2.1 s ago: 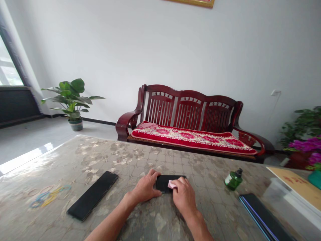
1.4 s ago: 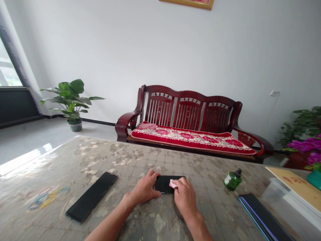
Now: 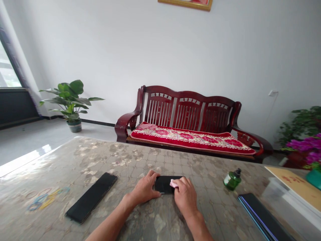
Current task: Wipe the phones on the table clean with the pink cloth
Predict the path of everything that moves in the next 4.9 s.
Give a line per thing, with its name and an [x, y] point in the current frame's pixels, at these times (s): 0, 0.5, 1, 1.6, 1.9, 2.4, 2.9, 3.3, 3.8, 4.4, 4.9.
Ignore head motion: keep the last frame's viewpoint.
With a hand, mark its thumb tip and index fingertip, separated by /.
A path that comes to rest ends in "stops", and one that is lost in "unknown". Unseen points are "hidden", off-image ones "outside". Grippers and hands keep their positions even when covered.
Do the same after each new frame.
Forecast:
small pink cloth: [174, 183] [171, 181] [166, 184] [160, 183] [162, 187] [158, 184] [162, 180] [181, 177] [182, 187] [180, 184] [176, 189]
right hand: [179, 186]/[172, 183] [176, 183]/[170, 182] [170, 185]/[163, 187] [165, 183]/[160, 186] [166, 186]/[162, 189] [161, 183]/[158, 186] [166, 180]/[163, 182] [185, 177]/[180, 178] [189, 189]/[180, 189] [186, 188]/[179, 187] [181, 193]/[174, 188]

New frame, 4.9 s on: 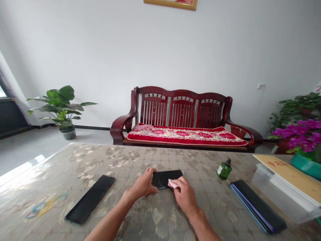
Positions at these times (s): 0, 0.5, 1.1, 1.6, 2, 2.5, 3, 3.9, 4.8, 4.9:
smartphone with rose-gold back: [167, 179] [168, 182] [170, 187] [166, 189] [168, 190] [168, 191] [171, 189] [174, 192] [171, 187] [172, 186]
small pink cloth: [172, 183] [181, 176] [164, 185] [174, 184] [180, 185] [174, 186] [191, 180] [185, 186] [184, 183] [187, 182]
left hand: [154, 190]/[156, 175] [154, 186]/[156, 178] [158, 187]/[160, 188] [157, 189]/[158, 191] [158, 191]/[159, 193] [158, 190]/[159, 191] [158, 190]/[159, 191] [168, 191]/[169, 193] [168, 189]/[168, 191] [168, 189]/[167, 191]
right hand: [177, 187]/[170, 183] [185, 179]/[179, 172] [167, 185]/[161, 184] [177, 186]/[170, 182] [185, 187]/[177, 182] [177, 187]/[170, 183] [193, 182]/[189, 176] [188, 190]/[183, 184] [189, 189]/[183, 177] [192, 189]/[184, 177]

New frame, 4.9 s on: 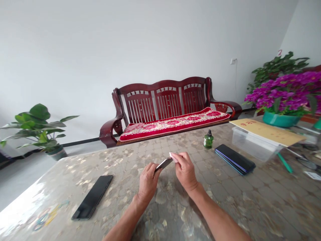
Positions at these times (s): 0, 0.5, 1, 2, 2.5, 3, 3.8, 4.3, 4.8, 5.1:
smartphone with rose-gold back: [163, 165] [167, 163] [165, 166] [168, 166] stops
small pink cloth: [173, 157] [179, 157] [176, 158] [174, 162] [174, 161] [173, 160] [172, 162] stops
left hand: [160, 168]/[160, 170] [167, 163]/[165, 162] [166, 162]/[165, 162] [169, 164]/[168, 167] [172, 165]/[169, 166] stops
right hand: [179, 161]/[170, 153] [178, 158]/[175, 154] [175, 159]/[172, 155] [172, 161]/[172, 164] [171, 160]/[172, 162] [171, 160]/[172, 162] [171, 160]/[170, 163] stops

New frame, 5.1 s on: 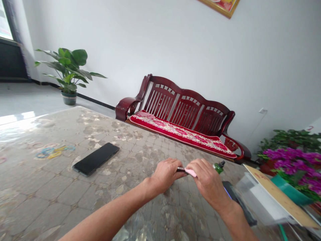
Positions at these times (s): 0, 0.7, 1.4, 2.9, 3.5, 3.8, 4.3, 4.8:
smartphone with rose-gold back: [181, 171] [182, 171] [180, 171] [163, 173] [167, 184] [171, 186] stops
small pink cloth: [191, 172] [193, 172] [190, 171] [179, 169] [179, 170] [175, 167] [174, 167] [172, 173]
left hand: [186, 174]/[181, 172] [185, 174]/[180, 172] [184, 174]/[179, 173] [154, 168]/[152, 169] [163, 196]/[168, 190] [167, 206]/[172, 196] [165, 208]/[171, 198] [167, 208]/[169, 204]
right hand: [191, 170]/[188, 172] [191, 169]/[188, 171] [189, 169]/[187, 171] [183, 173]/[177, 167] [180, 172]/[176, 167] [178, 171]/[173, 164] [176, 170]/[172, 167] [174, 177]/[169, 171]

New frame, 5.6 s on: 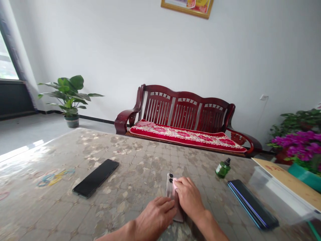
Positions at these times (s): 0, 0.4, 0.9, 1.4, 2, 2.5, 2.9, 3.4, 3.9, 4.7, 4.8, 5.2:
small pink cloth: [175, 183] [177, 181] [178, 178] [177, 176] [174, 180] [170, 175] [170, 179] [170, 181] [171, 182] [175, 189] [175, 189] [177, 187]
right hand: [179, 186]/[172, 184] [180, 185]/[174, 183] [180, 182]/[174, 179] [179, 178]/[174, 177] [177, 182]/[172, 183] [172, 177]/[167, 177] [173, 181]/[167, 183] [173, 183]/[168, 186] [175, 185]/[170, 189] [179, 190]/[174, 196] [179, 190]/[174, 195] [180, 187]/[175, 192]

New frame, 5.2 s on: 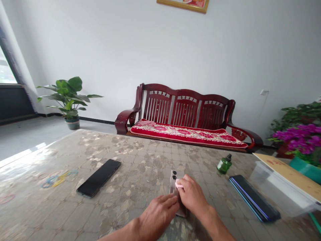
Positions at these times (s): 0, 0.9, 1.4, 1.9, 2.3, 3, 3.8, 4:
small pink cloth: [179, 184] [179, 183] [176, 184] [174, 184] [170, 184] [170, 187] [175, 183] [174, 190]
left hand: [177, 214]/[181, 211] [176, 214]/[181, 212] [177, 215]/[180, 213] [177, 216]/[178, 218] [177, 216]/[176, 220] stops
right hand: [182, 185]/[178, 189] [182, 184]/[177, 188] [179, 185]/[174, 189] [177, 185]/[172, 188] [173, 186]/[168, 186] [174, 189]/[168, 189] [180, 185]/[174, 187] [179, 190]/[173, 192]

